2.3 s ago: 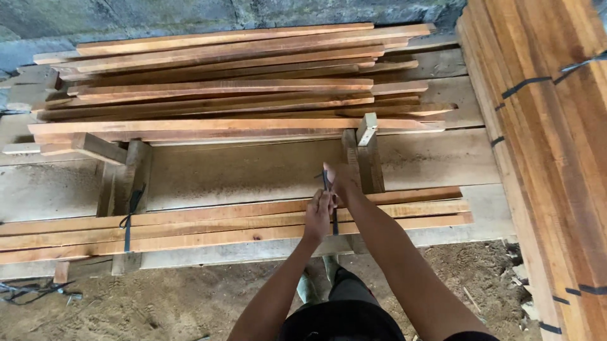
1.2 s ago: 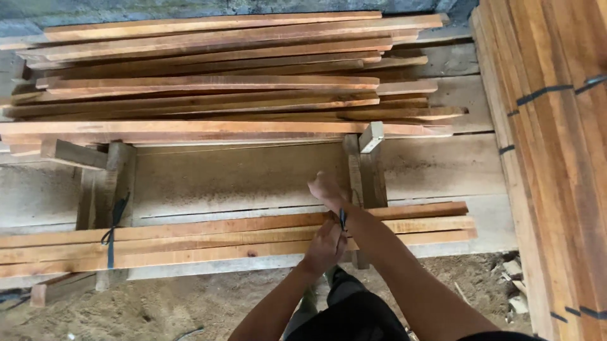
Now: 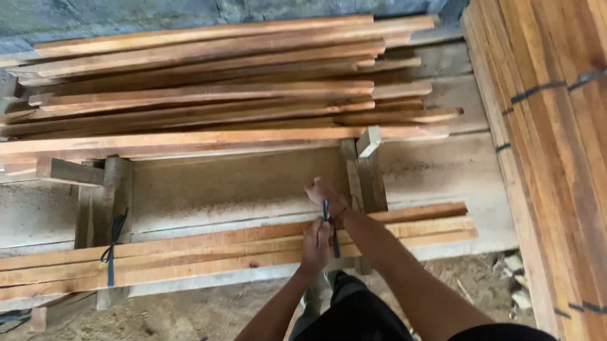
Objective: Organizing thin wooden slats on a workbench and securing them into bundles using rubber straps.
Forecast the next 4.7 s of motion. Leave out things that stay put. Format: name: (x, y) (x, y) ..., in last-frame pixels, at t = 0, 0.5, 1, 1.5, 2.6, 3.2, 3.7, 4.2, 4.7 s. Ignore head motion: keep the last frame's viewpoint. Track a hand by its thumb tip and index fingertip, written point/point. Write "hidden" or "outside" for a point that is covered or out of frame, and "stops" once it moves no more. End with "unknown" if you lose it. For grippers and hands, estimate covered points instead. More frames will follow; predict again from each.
right hand: (307, 184)/(314, 188) (311, 180)/(324, 191) (311, 182)/(320, 194) (313, 176)/(316, 189) (301, 186)/(310, 194) (305, 181)/(317, 193) (303, 184)/(317, 197) (300, 178)/(312, 187) (338, 184)/(343, 173)

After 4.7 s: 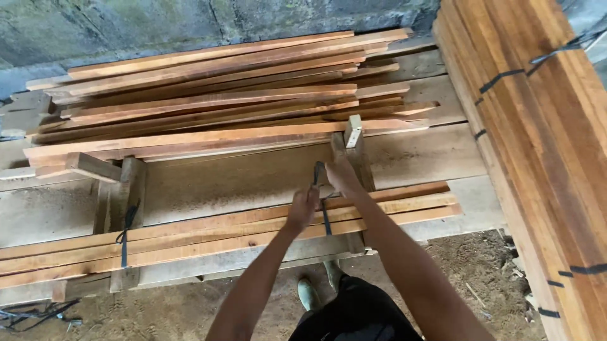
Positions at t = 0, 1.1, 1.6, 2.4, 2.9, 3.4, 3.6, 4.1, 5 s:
left hand: (316, 185)/(319, 206) (316, 198)/(317, 199) (324, 194)/(321, 201) (325, 197)/(323, 194) (325, 195)/(319, 196) (321, 203)/(317, 198) (321, 206)/(314, 200) (318, 203)/(308, 204) (322, 202)/(317, 204)
right hand: (326, 165)/(332, 158) (319, 213)/(329, 215) (336, 185)/(334, 194) (307, 171)/(315, 169) (329, 197)/(320, 194) (324, 201)/(324, 198) (322, 202)/(323, 202) (322, 203)/(338, 207) (321, 197)/(330, 198)

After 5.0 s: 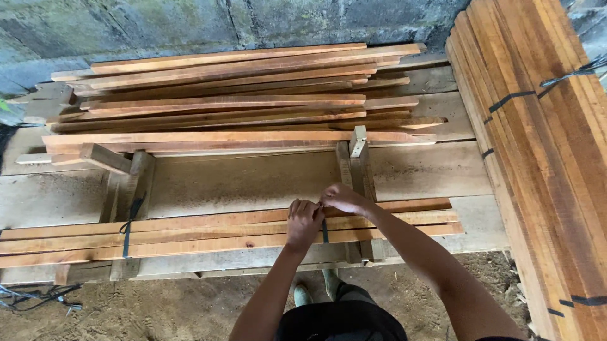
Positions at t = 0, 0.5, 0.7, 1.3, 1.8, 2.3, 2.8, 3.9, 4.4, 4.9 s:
bundle of wooden slats: (212, 234) (212, 234) (212, 234) (212, 234) (212, 234) (222, 230) (229, 230) (221, 232) (218, 232) (221, 228)
black rubber strap: (323, 216) (322, 214) (322, 211) (322, 213) (321, 216) (341, 200) (341, 200) (326, 220) (316, 225) (318, 223)
left hand: (322, 208)/(317, 211) (320, 212)/(316, 215) (319, 211)/(316, 213) (320, 209)/(317, 218) (303, 209)/(307, 208) (270, 209)/(257, 202) (271, 219)/(260, 199) (270, 229)/(272, 207) (202, 254)/(197, 214) (198, 249)/(190, 214)
right hand: (321, 203)/(329, 205) (321, 193)/(327, 193) (324, 193)/(328, 192) (310, 185)/(319, 190) (315, 180)/(319, 183) (304, 211)/(314, 200) (304, 224)/(315, 202) (270, 225)/(280, 202) (257, 251)/(262, 209) (256, 246)/(260, 208)

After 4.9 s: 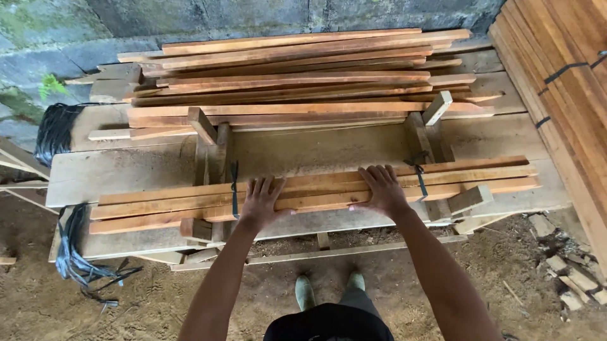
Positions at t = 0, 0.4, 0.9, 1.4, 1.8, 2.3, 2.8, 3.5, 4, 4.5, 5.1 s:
bundle of wooden slats: (316, 191) (316, 186) (310, 168) (310, 171) (307, 165) (305, 169) (313, 173) (330, 164) (329, 164) (330, 167) (318, 168)
black rubber strap: (420, 176) (425, 174) (417, 155) (415, 158) (414, 152) (415, 160) (418, 160) (410, 161) (408, 160) (410, 161) hidden
left hand: (293, 213)/(287, 178) (284, 190)/(286, 172) (279, 167)/(268, 156) (296, 187)/(297, 153) (256, 189)/(243, 159) (255, 191)/(243, 160) (317, 189)/(305, 161) (424, 174)/(409, 147) (420, 174)/(407, 149) (422, 172)/(411, 143) (369, 177)/(366, 148)
right hand: (351, 206)/(357, 169) (354, 190)/(354, 165) (349, 167)/(358, 143) (325, 181)/(319, 151) (348, 178)/(358, 150) (350, 182)/(359, 156) (363, 184)/(360, 155) (472, 172)/(473, 145) (469, 172)/(476, 146) (468, 166)/(473, 143) (380, 177)/(384, 149)

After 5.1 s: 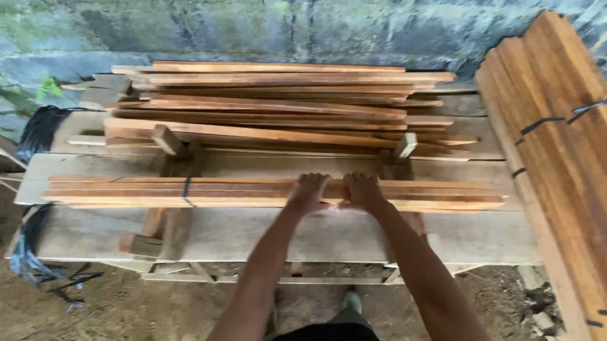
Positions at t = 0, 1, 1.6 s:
left hand: (328, 208)/(328, 178) (231, 205)/(218, 180) (225, 207)/(219, 181)
right hand: (338, 210)/(347, 181) (286, 209)/(299, 185) (275, 211)/(286, 186)

